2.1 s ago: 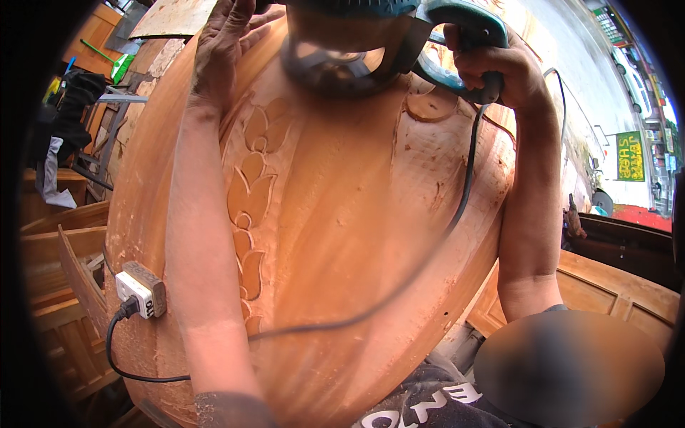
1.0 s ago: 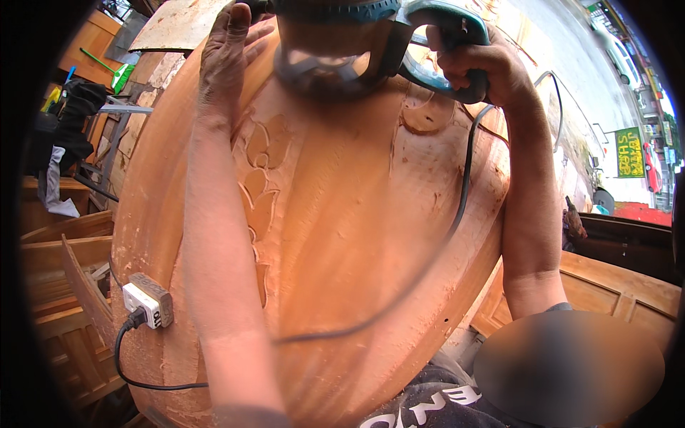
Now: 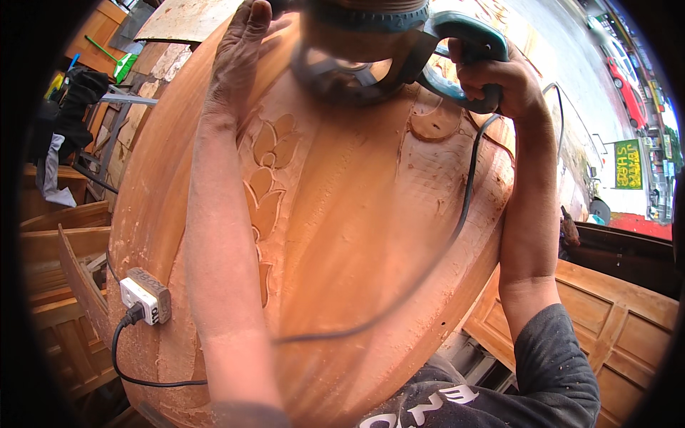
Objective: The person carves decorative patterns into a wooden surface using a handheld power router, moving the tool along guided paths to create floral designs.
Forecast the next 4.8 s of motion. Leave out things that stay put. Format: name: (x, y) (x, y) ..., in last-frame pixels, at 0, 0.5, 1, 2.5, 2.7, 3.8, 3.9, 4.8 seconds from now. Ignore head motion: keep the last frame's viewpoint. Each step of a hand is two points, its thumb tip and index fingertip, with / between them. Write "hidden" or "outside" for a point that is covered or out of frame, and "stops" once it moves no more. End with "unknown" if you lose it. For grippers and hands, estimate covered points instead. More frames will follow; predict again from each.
teal and gray corded power router: (366, 32) (371, 33) (364, 28) (374, 28) (377, 30) (369, 15) (371, 14) (376, 20)
right hand: (466, 72)/(450, 54) (476, 76)/(455, 54) (468, 67)/(448, 48) (476, 71)/(456, 48) (480, 70)/(457, 47) (464, 59)/(451, 47) (465, 59)/(453, 46) (475, 65)/(460, 48)

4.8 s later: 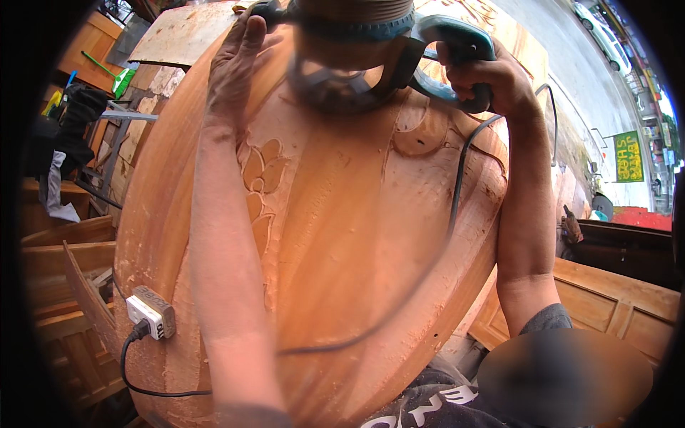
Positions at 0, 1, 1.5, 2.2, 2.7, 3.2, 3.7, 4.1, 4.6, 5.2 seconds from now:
teal and gray corded power router: (355, 37) (356, 33) (357, 29) (360, 42) (367, 42) (365, 37) (356, 30) (357, 25) (364, 32) (373, 36)
left hand: (259, 22)/(270, 14) (262, 11)/(268, 2) (260, 14)/(272, 10) (255, 8)/(267, 6) (267, 10)/(278, 4) (266, 3)/outside (259, 9)/(265, 8) (263, 9)/(269, 9) (266, 16)/(268, 13) (275, 5)/(280, 3)
right hand: (458, 75)/(443, 59) (455, 66)/(442, 54) (452, 67)/(441, 57) (462, 67)/(443, 50) (467, 67)/(450, 52) (466, 65)/(446, 48) (452, 57)/(438, 45) (454, 56)/(439, 43) (464, 62)/(441, 42) (470, 67)/(453, 48)

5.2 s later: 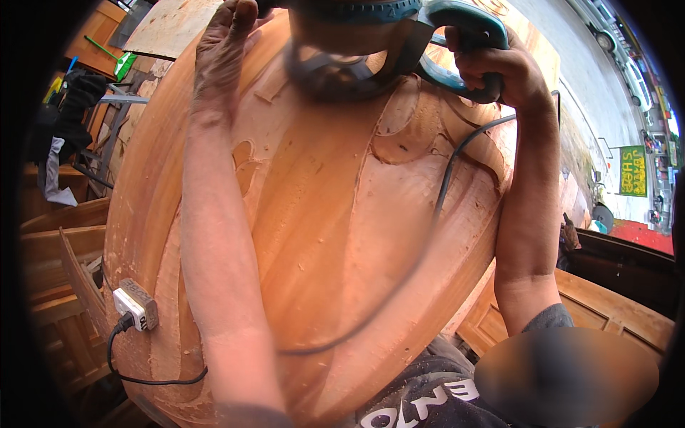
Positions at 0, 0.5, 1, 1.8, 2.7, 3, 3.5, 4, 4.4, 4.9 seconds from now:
teal and gray corded power router: (356, 27) (360, 25) (354, 25) (340, 15) (352, 15) (352, 16) (357, 21) (360, 21) (351, 16) (350, 9)
left hand: outside outside outside (237, 1)/outside outside outside outside outside outside outside
right hand: (468, 65)/(450, 43) (472, 58)/(454, 41) (463, 53)/(446, 35) (446, 45)/(431, 33) (452, 51)/(441, 39) (456, 51)/(444, 40) (460, 54)/(448, 40) (464, 54)/(448, 36) (455, 47)/(439, 28) (449, 44)/(438, 32)

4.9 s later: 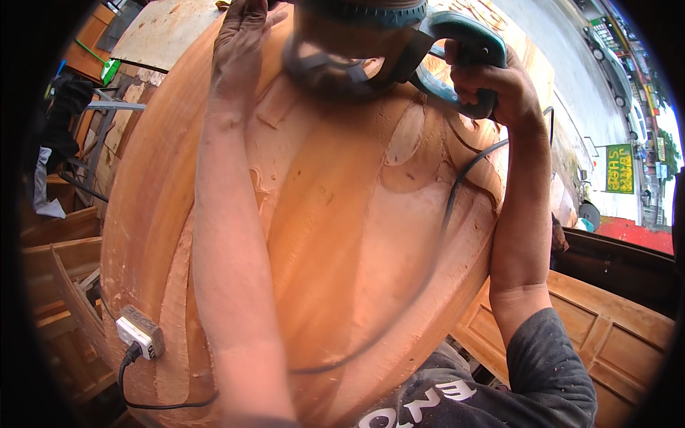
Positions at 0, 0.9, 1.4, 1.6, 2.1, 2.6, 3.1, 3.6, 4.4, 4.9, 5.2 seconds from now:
teal and gray corded power router: (361, 29) (369, 37) (373, 40) (375, 42) (381, 43) (369, 40) (367, 25) (373, 27) (380, 37) (381, 36) (376, 33)
right hand: (459, 72)/(447, 57) (470, 82)/(454, 62) (473, 86)/(459, 66) (475, 87)/(460, 67) (480, 88)/(462, 66) (468, 78)/(452, 56) (465, 70)/(451, 51) (468, 77)/(455, 59) (476, 85)/(462, 66) (476, 80)/(463, 61) (475, 75)/(459, 53)

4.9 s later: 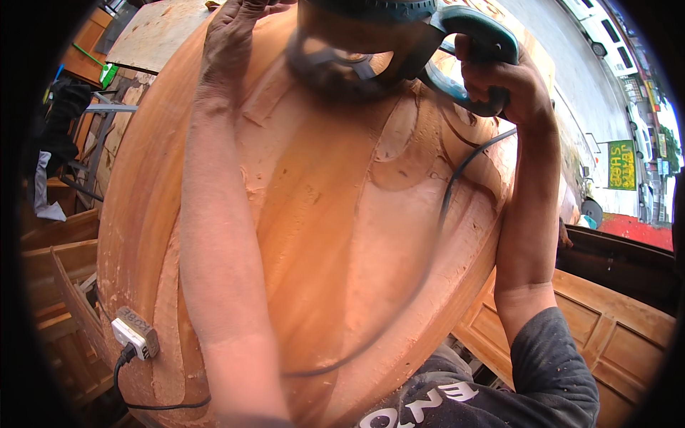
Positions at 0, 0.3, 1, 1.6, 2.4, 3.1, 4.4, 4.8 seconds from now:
teal and gray corded power router: (367, 27) (361, 24) (363, 16) (370, 20) (377, 26) (366, 19) (377, 17) (380, 17)
right hand: (470, 69)/(455, 51) (468, 65)/(451, 43) (466, 58)/(451, 40) (472, 68)/(456, 46) (477, 69)/(462, 50) (468, 56)/(453, 31) (473, 65)/(461, 50) (475, 63)/(461, 46)

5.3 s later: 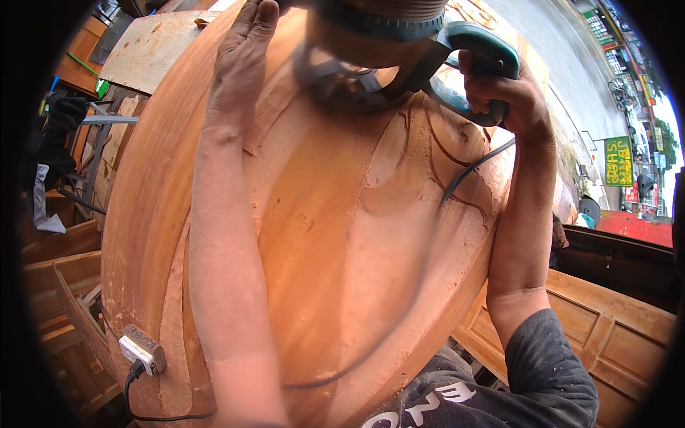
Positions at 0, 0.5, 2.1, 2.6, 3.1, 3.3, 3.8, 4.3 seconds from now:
teal and gray corded power router: (378, 37) (381, 41) (368, 49) (376, 43) (362, 37) (352, 37) stops
left hand: outside outside (222, 19)/(238, 4) (250, 12)/(260, 4) (236, 34)/(247, 25) (236, 31)/(249, 27) (242, 31)/(258, 27) (246, 24)/(262, 16)
right hand: (473, 85)/(461, 66) (478, 87)/(465, 72) (470, 99)/(457, 83) (478, 108)/(454, 78) (457, 121)/(436, 75) (454, 126)/(427, 72) (449, 108)/(438, 81) (443, 106)/(432, 79)

